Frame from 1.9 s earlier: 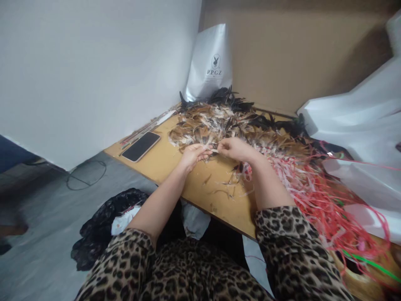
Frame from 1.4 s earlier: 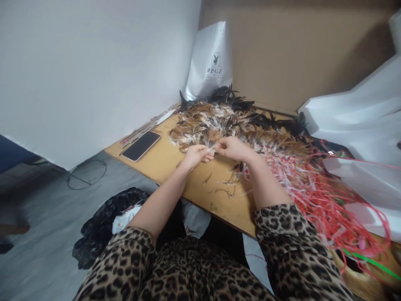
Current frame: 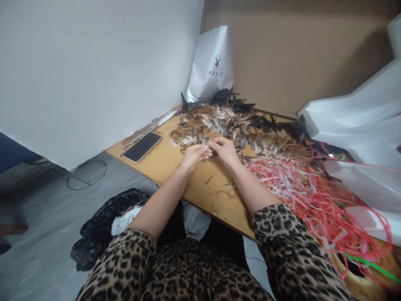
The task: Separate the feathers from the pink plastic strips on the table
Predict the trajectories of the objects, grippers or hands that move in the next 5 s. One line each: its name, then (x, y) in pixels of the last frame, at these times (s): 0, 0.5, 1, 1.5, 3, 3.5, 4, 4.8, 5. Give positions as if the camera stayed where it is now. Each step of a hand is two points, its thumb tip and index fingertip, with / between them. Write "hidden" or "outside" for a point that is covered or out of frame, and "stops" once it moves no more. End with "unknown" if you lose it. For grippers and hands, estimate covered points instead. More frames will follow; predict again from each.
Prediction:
right hand: (209, 143)/(213, 146) (224, 132)/(223, 136) (226, 142)/(225, 143) (218, 136)/(217, 137) (211, 141)/(214, 145) (210, 143)/(211, 145) (210, 143)/(210, 145) (232, 148)/(229, 146) (230, 145)/(230, 145)

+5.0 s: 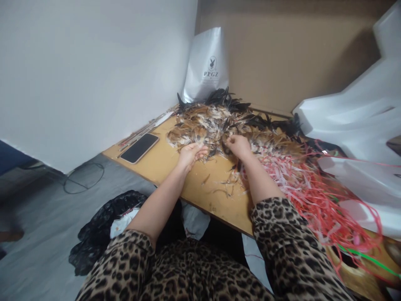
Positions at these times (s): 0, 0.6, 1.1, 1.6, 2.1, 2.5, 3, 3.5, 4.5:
small bunch of brown and white feathers: (197, 140) (200, 141) (200, 141) (188, 135) (186, 135) (186, 135) (187, 136) (188, 136) (199, 142)
left hand: (203, 144)/(204, 146) (206, 147)/(207, 148) (206, 147)/(207, 149) (192, 139)/(193, 141) (190, 138)/(190, 140) (190, 138)/(191, 140) (192, 139)/(192, 141) (192, 139)/(192, 142) (203, 146)/(205, 146)
right hand: (226, 144)/(226, 144) (207, 142)/(211, 146) (205, 142)/(210, 146) (211, 146)/(211, 148) (204, 153)/(204, 155) (221, 150)/(221, 148) (217, 153)/(216, 151) (204, 168)/(203, 166) (207, 143)/(206, 143)

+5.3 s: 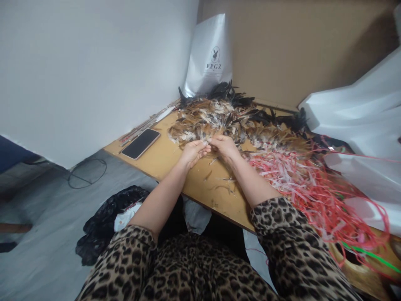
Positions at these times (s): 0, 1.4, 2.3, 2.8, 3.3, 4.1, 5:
right hand: (207, 139)/(209, 143) (224, 152)/(222, 153) (216, 139)/(219, 140) (207, 141)/(210, 144) (207, 141)/(211, 146) (209, 140)/(210, 143) (209, 142)/(211, 142)

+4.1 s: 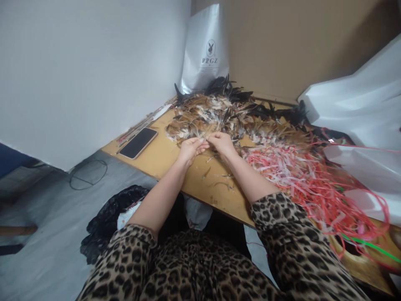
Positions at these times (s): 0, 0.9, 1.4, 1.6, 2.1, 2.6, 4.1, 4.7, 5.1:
right hand: (206, 137)/(208, 139) (206, 139)/(208, 139) (207, 139)/(209, 140) (206, 137)/(207, 138) (203, 142)/(205, 140) (206, 140)/(205, 141) (215, 147)/(215, 149) (208, 137)/(211, 139) (208, 136)/(209, 138)

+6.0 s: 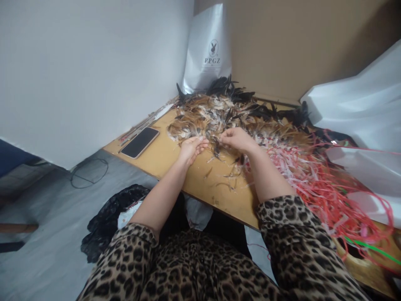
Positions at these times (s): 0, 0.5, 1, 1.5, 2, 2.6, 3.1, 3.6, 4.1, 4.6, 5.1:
right hand: (219, 141)/(221, 143) (209, 137)/(212, 139) (213, 137)/(214, 139) (221, 150)/(220, 152) (219, 148)/(220, 149) (207, 136)/(209, 137) (208, 137)/(209, 137) (212, 162)/(209, 163) (218, 130)/(221, 131) (209, 143)/(207, 141) (205, 144)/(210, 148)

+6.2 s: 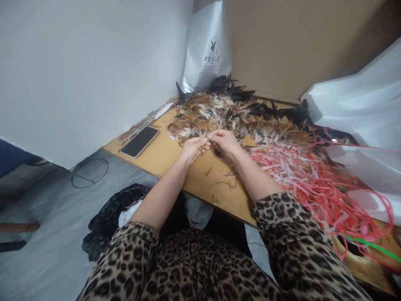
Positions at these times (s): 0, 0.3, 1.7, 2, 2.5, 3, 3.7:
right hand: (208, 135)/(210, 137) (226, 151)/(226, 152) (209, 136)/(212, 136) (209, 136)/(211, 137) (226, 152)/(224, 152) (224, 153)/(225, 155) (212, 139)/(212, 138)

